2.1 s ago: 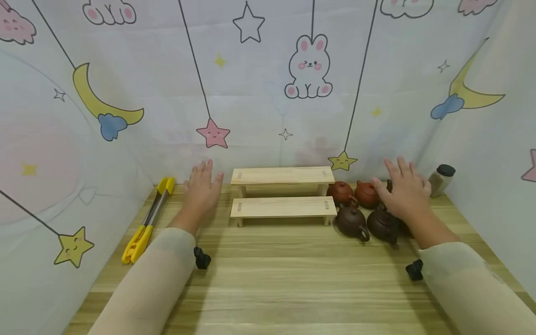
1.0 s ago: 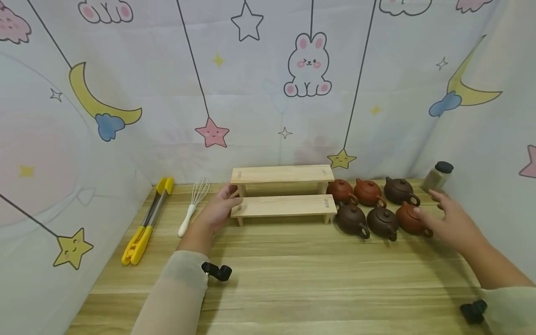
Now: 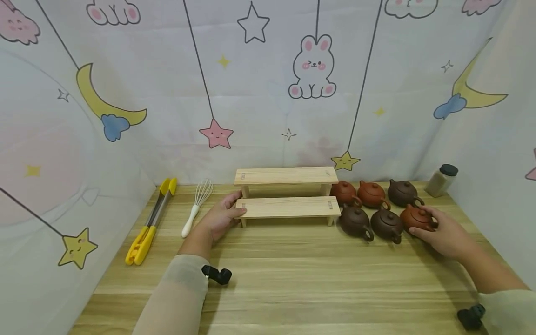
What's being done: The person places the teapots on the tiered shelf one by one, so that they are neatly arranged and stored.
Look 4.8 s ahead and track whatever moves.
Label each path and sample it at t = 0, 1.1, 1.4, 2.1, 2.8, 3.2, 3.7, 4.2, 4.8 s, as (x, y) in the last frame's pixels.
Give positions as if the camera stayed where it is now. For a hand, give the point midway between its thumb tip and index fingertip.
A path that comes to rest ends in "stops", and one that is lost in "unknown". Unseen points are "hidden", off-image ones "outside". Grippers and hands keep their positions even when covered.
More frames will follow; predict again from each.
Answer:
red-brown clay teapot: (416, 219) (354, 182) (323, 173) (270, 162) (257, 167) stops
right hand: (408, 216) (345, 176) (314, 170) (263, 161) (250, 164) (257, 162) (298, 176) (344, 190) (379, 203)

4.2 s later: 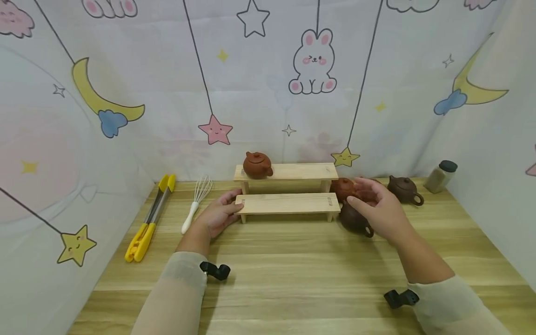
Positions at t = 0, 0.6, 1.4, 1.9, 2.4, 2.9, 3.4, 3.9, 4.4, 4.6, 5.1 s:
dark gray-brown clay teapot: (385, 220) (385, 220) (385, 219) (386, 215) (367, 202) (329, 183) (303, 167) (289, 163) stops
right hand: (344, 187) (379, 200) (376, 215) (377, 211) (361, 196) (324, 180) (296, 164) (283, 160) (280, 158) (281, 157) (300, 166)

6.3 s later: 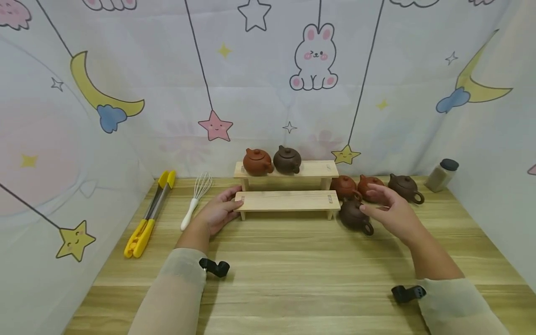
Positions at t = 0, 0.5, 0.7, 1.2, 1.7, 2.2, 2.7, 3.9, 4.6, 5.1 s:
dark purple-brown clay teapot: (353, 215) (353, 215) (354, 214) (354, 214) (359, 204) (340, 185) (326, 164) (317, 161) stops
right hand: (357, 194) (350, 205) (349, 209) (348, 210) (354, 199) (338, 180) (321, 161) (317, 159) (340, 175) (368, 184)

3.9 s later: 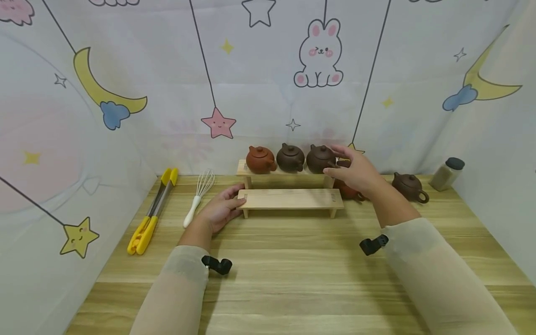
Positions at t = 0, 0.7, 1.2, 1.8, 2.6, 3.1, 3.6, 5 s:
squat dark brown clay teapot: (407, 186) (407, 186) (407, 186) (407, 186) (407, 187) (407, 186) (411, 182) (320, 205)
right hand: (321, 158) (344, 173) (373, 183) (402, 179) (402, 180) (402, 180) (406, 177) (315, 202)

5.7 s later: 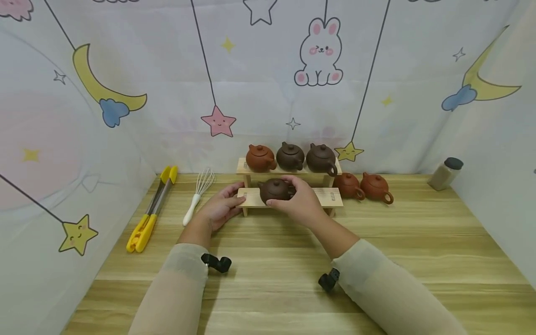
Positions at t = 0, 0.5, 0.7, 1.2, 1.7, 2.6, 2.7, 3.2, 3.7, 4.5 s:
squat dark brown clay teapot: (276, 193) (263, 189) stops
right hand: (269, 188) (256, 187) (255, 187) (265, 191) (310, 197) (370, 182) (372, 180) (370, 181) (368, 181) (373, 179)

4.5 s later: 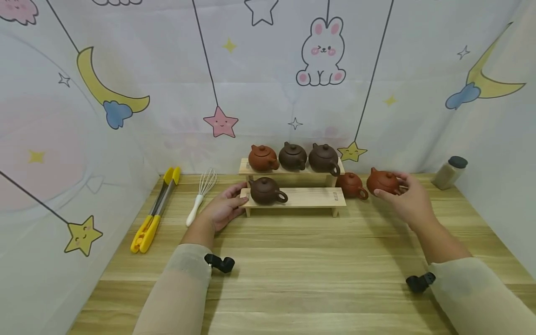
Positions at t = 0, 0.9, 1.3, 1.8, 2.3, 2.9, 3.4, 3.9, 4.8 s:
orange-red clay teapot: (383, 183) (336, 199) (316, 198) (305, 191) stops
right hand: (377, 179) (332, 195) (312, 195) (299, 187) (295, 187) (317, 194) (353, 193) (359, 181) (343, 180)

